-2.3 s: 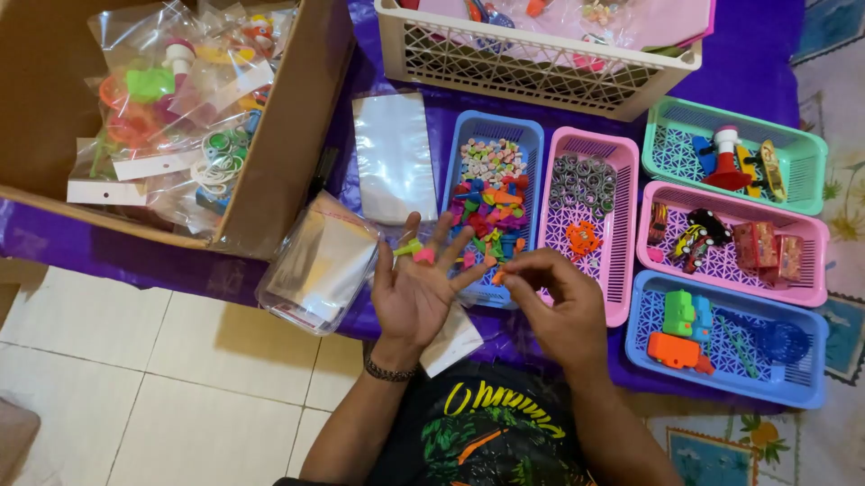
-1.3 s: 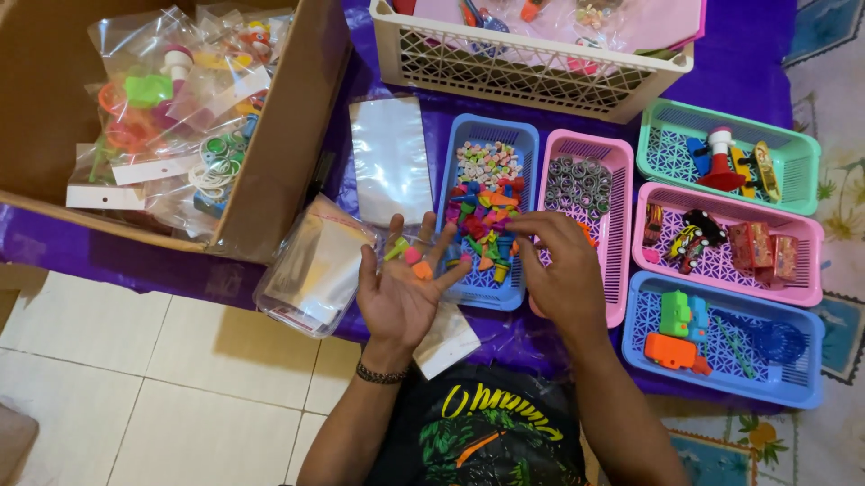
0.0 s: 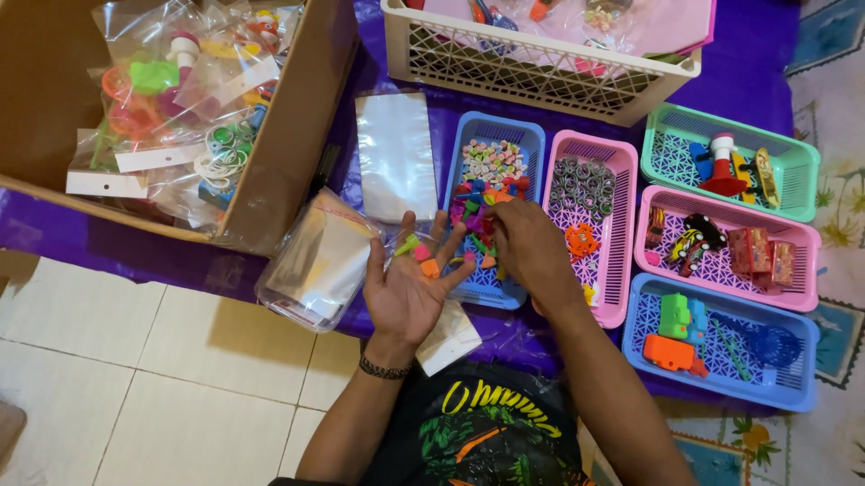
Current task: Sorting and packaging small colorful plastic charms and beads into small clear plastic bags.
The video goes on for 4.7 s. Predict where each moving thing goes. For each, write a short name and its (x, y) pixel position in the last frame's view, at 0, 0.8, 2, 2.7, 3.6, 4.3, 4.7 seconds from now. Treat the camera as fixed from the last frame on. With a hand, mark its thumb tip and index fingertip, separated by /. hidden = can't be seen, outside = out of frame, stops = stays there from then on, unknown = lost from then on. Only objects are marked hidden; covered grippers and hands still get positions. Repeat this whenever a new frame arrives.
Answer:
red plastic charm: hidden (475, 277) (427, 259) (425, 257) (431, 259) (440, 260) hidden
pink plastic charm: hidden hidden hidden hidden (489, 239) (466, 275) hidden
right hand: (497, 228)/(485, 217) (477, 283)/(483, 266) (488, 229)/(483, 221) (469, 218)/(474, 218) (497, 239)/(480, 229) (484, 275)/(474, 266) (491, 276)/(445, 266)

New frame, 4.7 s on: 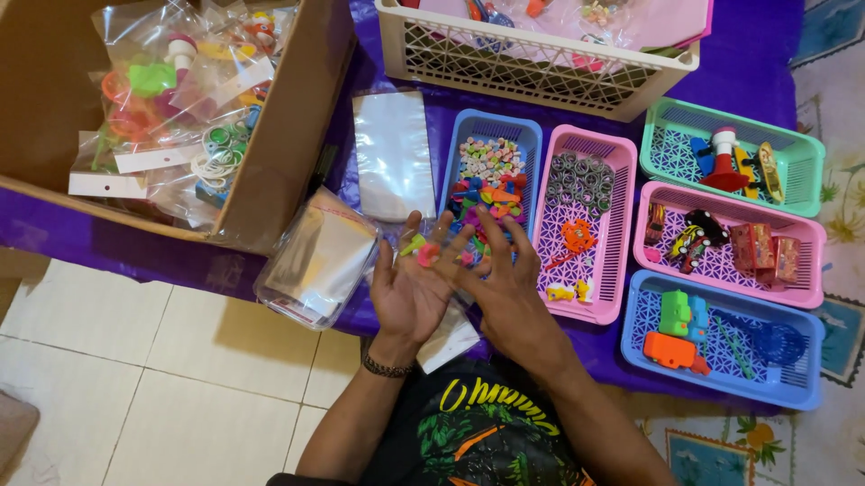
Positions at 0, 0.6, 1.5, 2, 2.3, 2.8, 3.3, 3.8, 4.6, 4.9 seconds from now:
clear plastic bag with colorful charms: (424, 254) (401, 250) (418, 256) (412, 253) (414, 251) (421, 252) stops
orange plastic charm: hidden hidden hidden hidden hidden hidden (502, 243) (435, 250) stops
left hand: (382, 241)/(417, 212) (350, 240)/(385, 211) (371, 243)/(403, 214) (364, 241)/(396, 214) (367, 240)/(401, 212) (377, 239)/(410, 213) stops
right hand: (485, 273)/(438, 264) (467, 268)/(469, 257) (493, 277)/(452, 278) (508, 267)/(465, 256) (517, 203)/(513, 194) (516, 206)/(504, 197) (499, 259)/(510, 249) (499, 278)/(449, 275) (493, 202)/(493, 193) (494, 207)/(495, 200)

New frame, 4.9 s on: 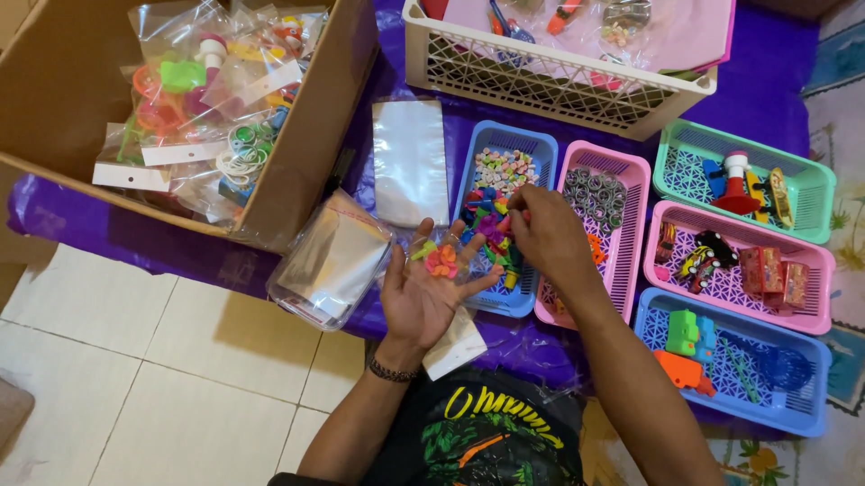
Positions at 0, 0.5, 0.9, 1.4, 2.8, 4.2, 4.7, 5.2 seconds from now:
clear plastic bag with colorful charms: (438, 258) (440, 259) (437, 259) (440, 265) (480, 294) (531, 298) (534, 307) (544, 302)
yellow plastic charm: (501, 207) (502, 206) (514, 246) (458, 295) (479, 315) (552, 303) (552, 316) (560, 308)
left hand: (397, 244)/(431, 220) (399, 245)/(433, 221) (396, 245)/(431, 220) (392, 247)/(432, 227) (406, 270)/(425, 210) (503, 263)/(498, 253) (500, 277)/(500, 262) (505, 285)/(515, 276)
right hand: (509, 220)/(510, 213) (508, 217)/(513, 212) (528, 256)/(521, 246) (505, 300)/(488, 297) (544, 308)/(548, 314) (578, 267)/(572, 259) (575, 279)/(577, 267) (590, 291)/(588, 297)

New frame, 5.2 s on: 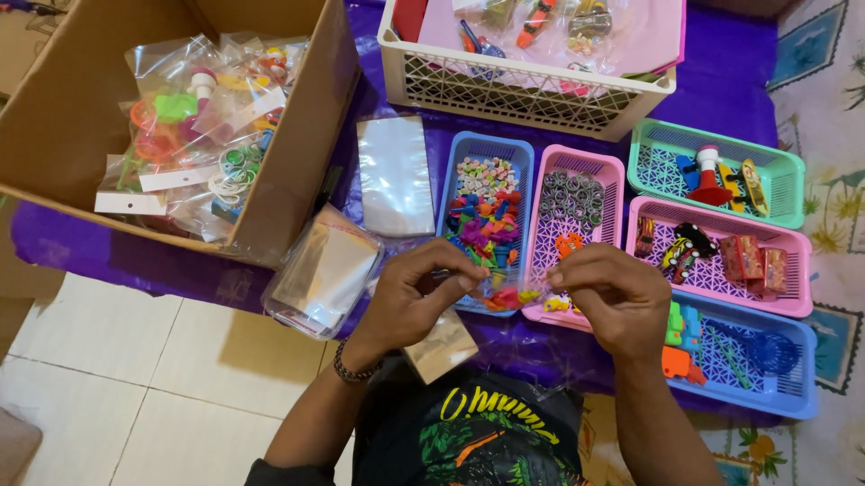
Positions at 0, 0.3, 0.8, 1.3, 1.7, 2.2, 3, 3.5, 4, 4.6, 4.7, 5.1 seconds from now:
clear plastic bag with colorful charms: (514, 292) (520, 292) (557, 289) (534, 276) (506, 286) (512, 302) (499, 300) (483, 294) (476, 278) (480, 299) (477, 305) (447, 298)
yellow plastic charm: (528, 296) (535, 294) (565, 293) (535, 276) (532, 289) (527, 305) (517, 303) hidden hidden hidden hidden hidden
left hand: (476, 277)/(484, 268) (480, 280)/(491, 286) (500, 289)/(498, 236) (514, 277)/(514, 263) (527, 298)/(525, 270) (501, 284)/(507, 273) (482, 299)/(494, 271) (487, 306)/(490, 290) (475, 284)/(476, 270) (475, 300)/(483, 288) (474, 298)/(482, 291) (440, 295)/(452, 308)
right hand: (559, 280)/(555, 285) (568, 274)/(563, 283) (597, 272)/(589, 283) (629, 257)/(616, 267) (523, 287)/(535, 241) (548, 279)/(550, 247) (537, 261)/(534, 233) (489, 267)/(488, 258) (490, 272)/(483, 273) (480, 287)/(476, 281) (478, 284)/(473, 284) (446, 281)/(446, 288)

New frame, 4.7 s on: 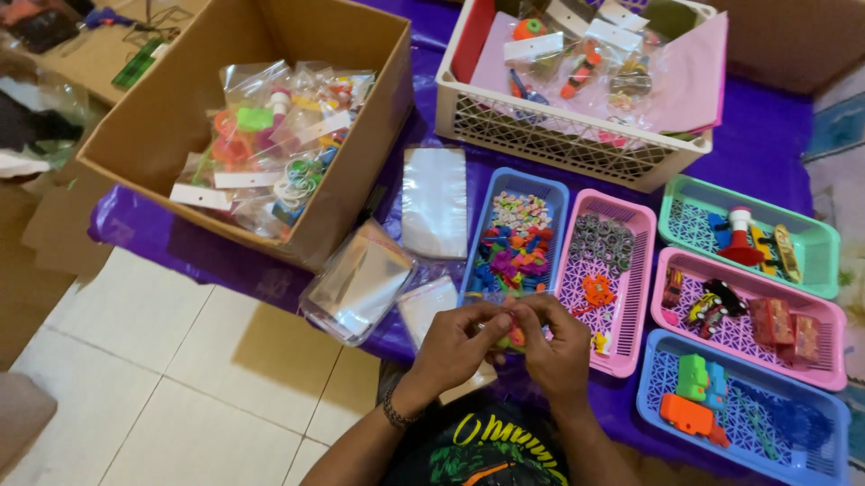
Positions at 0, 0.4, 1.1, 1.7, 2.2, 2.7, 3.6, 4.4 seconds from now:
clear plastic bag with colorful charms: (511, 328) (486, 317) (455, 297) (449, 298) (359, 174) (308, 163) (311, 172) (311, 172)
yellow plastic charm: hidden hidden (459, 295) (460, 291) (374, 160) (309, 152) (316, 154) (316, 154)
left hand: (510, 320)/(515, 316) (477, 313)/(486, 329) (438, 296)/(445, 299) (448, 301)/(442, 294) (335, 231)/(304, 199) (325, 228)/(305, 200) (418, 320)/(424, 309) (376, 286)/(372, 283)
right hand: (515, 307)/(509, 308) (483, 301)/(481, 308) (450, 308)/(463, 313) (455, 298)/(455, 295) (364, 171)/(369, 165) (309, 187)/(296, 177) (463, 379)/(446, 368) (456, 383)/(441, 373)

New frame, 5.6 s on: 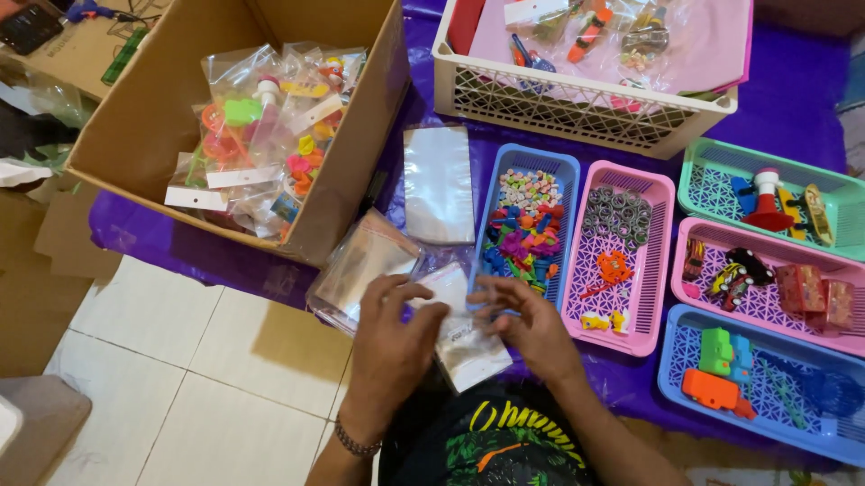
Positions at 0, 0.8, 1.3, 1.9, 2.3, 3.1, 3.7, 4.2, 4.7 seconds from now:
empty clear plastic bag: (453, 308) (552, 140) (546, 162) (533, 169) (532, 177) (512, 164) (513, 165) (512, 167) (510, 176)
left hand: (440, 310)/(440, 307) (505, 148)/(526, 103) (526, 162)/(537, 132) (517, 149)/(537, 138) (530, 162)/(543, 141) (491, 147)/(482, 115) (511, 156)/(503, 120) (502, 150)/(509, 123) (496, 149)/(502, 126)
right hand: (498, 322)/(479, 282) (578, 157)/(580, 154) (572, 171)/(589, 153) (557, 175)/(557, 156) (538, 179)/(552, 136) (538, 174)/(547, 164) (547, 181)/(539, 172) (554, 190)/(541, 143) (552, 201)/(529, 171)

